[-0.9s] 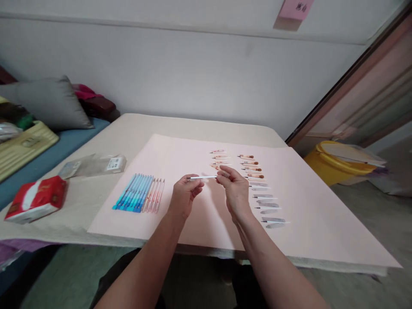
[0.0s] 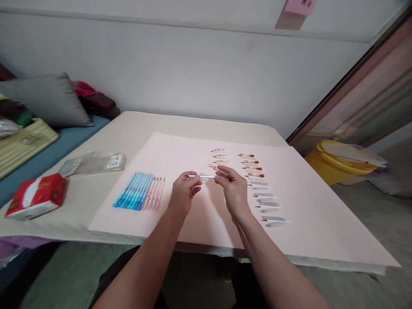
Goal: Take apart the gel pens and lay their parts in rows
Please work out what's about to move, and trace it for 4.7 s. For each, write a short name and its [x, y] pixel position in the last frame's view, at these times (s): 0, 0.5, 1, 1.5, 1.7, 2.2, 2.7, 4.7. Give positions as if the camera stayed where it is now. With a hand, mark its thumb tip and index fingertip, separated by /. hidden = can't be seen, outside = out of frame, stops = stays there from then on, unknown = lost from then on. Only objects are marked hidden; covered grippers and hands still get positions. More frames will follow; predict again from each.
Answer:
pink patterned gel pen: [216, 174] [209, 169] [204, 175] [203, 177] [203, 177] [204, 178] [208, 180] [222, 167]
white pen refill: [202, 177] [204, 178] [202, 181] [200, 181] [199, 180] [202, 182] [204, 183] [229, 169]
left hand: [199, 177]/[196, 174] [198, 177]/[196, 177] [202, 179]/[199, 179] [204, 182]/[199, 177] [204, 181]/[198, 176] [198, 176]/[198, 174] [202, 179]/[201, 180] [227, 168]/[222, 165]
right hand: [217, 176]/[218, 166] [219, 172]/[215, 168] [211, 177]/[208, 174] [209, 179]/[206, 177] [208, 180]/[205, 176] [209, 181]/[206, 177] [213, 184]/[209, 179] outside

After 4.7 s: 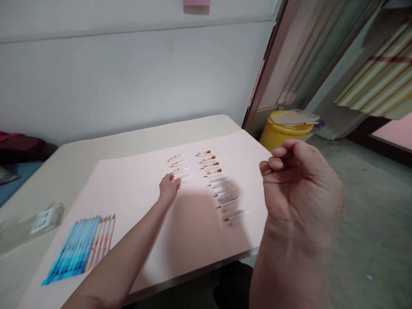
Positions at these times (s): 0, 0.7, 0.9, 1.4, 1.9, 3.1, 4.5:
left hand: [180, 179]/[176, 177] [183, 182]/[185, 181] [184, 180]/[184, 178] [183, 180]/[183, 178] [156, 232]/[159, 222] [136, 237]/[129, 225] [115, 230]/[118, 225]
right hand: [298, 144]/[292, 146] [295, 143]/[286, 145] [294, 143]/[286, 145] [292, 143]/[287, 144] [271, 147]/[268, 149] unknown

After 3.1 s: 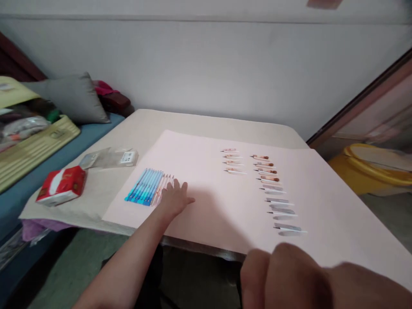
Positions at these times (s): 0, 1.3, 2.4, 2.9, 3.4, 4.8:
pink patterned gel pen: [171, 182] [173, 185] [195, 180] [200, 181] [203, 178] [212, 176]
left hand: [192, 199]/[186, 188] [176, 186]/[176, 183] [192, 169]/[191, 172] [194, 170]/[193, 173] [198, 174]/[196, 168] [198, 170]/[198, 172]

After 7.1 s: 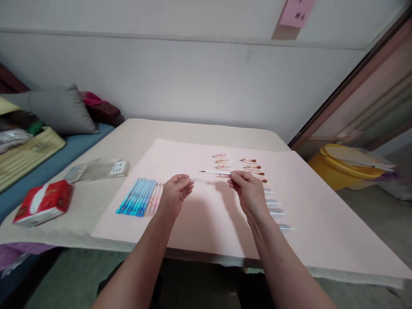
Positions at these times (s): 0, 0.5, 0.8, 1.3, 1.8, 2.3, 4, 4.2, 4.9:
pink patterned gel pen: [229, 174] [216, 183] [216, 183] [229, 175] [207, 184] [207, 184] [227, 180] [228, 180] [230, 180]
white pen refill: [212, 173] [200, 182] [202, 183] [203, 183] [203, 187] [205, 188] [230, 183] stops
left hand: [190, 179]/[188, 177] [198, 184]/[194, 181] [197, 182]/[194, 181] [196, 183]/[194, 183] [204, 187]/[200, 187] [201, 184]/[201, 185] [228, 184]/[223, 177] [226, 188]/[226, 180] [230, 184]/[230, 182]
right hand: [232, 173]/[231, 174] [216, 183]/[215, 183] [216, 184]/[215, 185] [231, 175]/[230, 172] [213, 184]/[212, 180] [213, 183]/[212, 180] [374, 166]/[372, 164] [373, 166]/[372, 164] [370, 165]/[366, 163]

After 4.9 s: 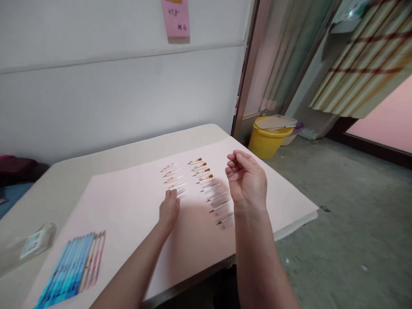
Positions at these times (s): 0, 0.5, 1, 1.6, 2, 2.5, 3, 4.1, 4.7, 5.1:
pink patterned gel pen: [99, 257] [99, 257] [99, 257] [101, 241] [112, 237] [122, 223] [110, 230] [115, 229] [119, 230] [119, 225]
pink patterned gel pen: [93, 259] [93, 259] [93, 259] [95, 247] [101, 242] hidden hidden hidden hidden hidden
left hand: [177, 199]/[178, 196] [177, 198]/[179, 197] [156, 225]/[157, 220] [129, 247]/[123, 236] [119, 246]/[121, 237] [119, 227]/[122, 217] [102, 228]/[107, 221] [101, 229]/[103, 220] stops
right hand: [238, 154]/[237, 152] [235, 154]/[235, 152] [225, 157]/[225, 154] [175, 179]/[176, 175] [161, 189]/[163, 185] [135, 219]/[138, 216] [121, 240]/[124, 246] [126, 235]/[130, 241] [128, 233]/[132, 238] [134, 224]/[138, 221]

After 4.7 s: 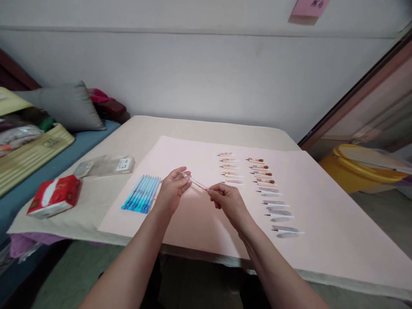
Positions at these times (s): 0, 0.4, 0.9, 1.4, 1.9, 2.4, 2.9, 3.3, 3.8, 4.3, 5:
pink patterned gel pen: [198, 184] [201, 180] [202, 180] [203, 180] [205, 179] [222, 179] [215, 183] [223, 179] [221, 181] [215, 183] [209, 184]
white pen refill: hidden hidden hidden hidden hidden [202, 176] [202, 181] [207, 178] [207, 179] [203, 183] [205, 187]
left hand: [188, 177]/[186, 169] [191, 179]/[187, 171] [188, 174]/[188, 180] [191, 178]/[189, 172] [189, 175]/[190, 185] [182, 174]/[182, 175] [189, 178]/[188, 179] [186, 176]/[186, 176] [199, 183]/[197, 180] [200, 182]/[197, 181] [204, 185]/[203, 186]
right hand: [209, 191]/[209, 196] [216, 186]/[216, 185] [217, 185]/[217, 184] [219, 184]/[219, 182] [222, 182]/[222, 180] [227, 180]/[227, 178] [218, 184]/[216, 181] [224, 181]/[222, 179] [223, 180]/[222, 178] [217, 186]/[214, 185] [216, 185]/[214, 182]

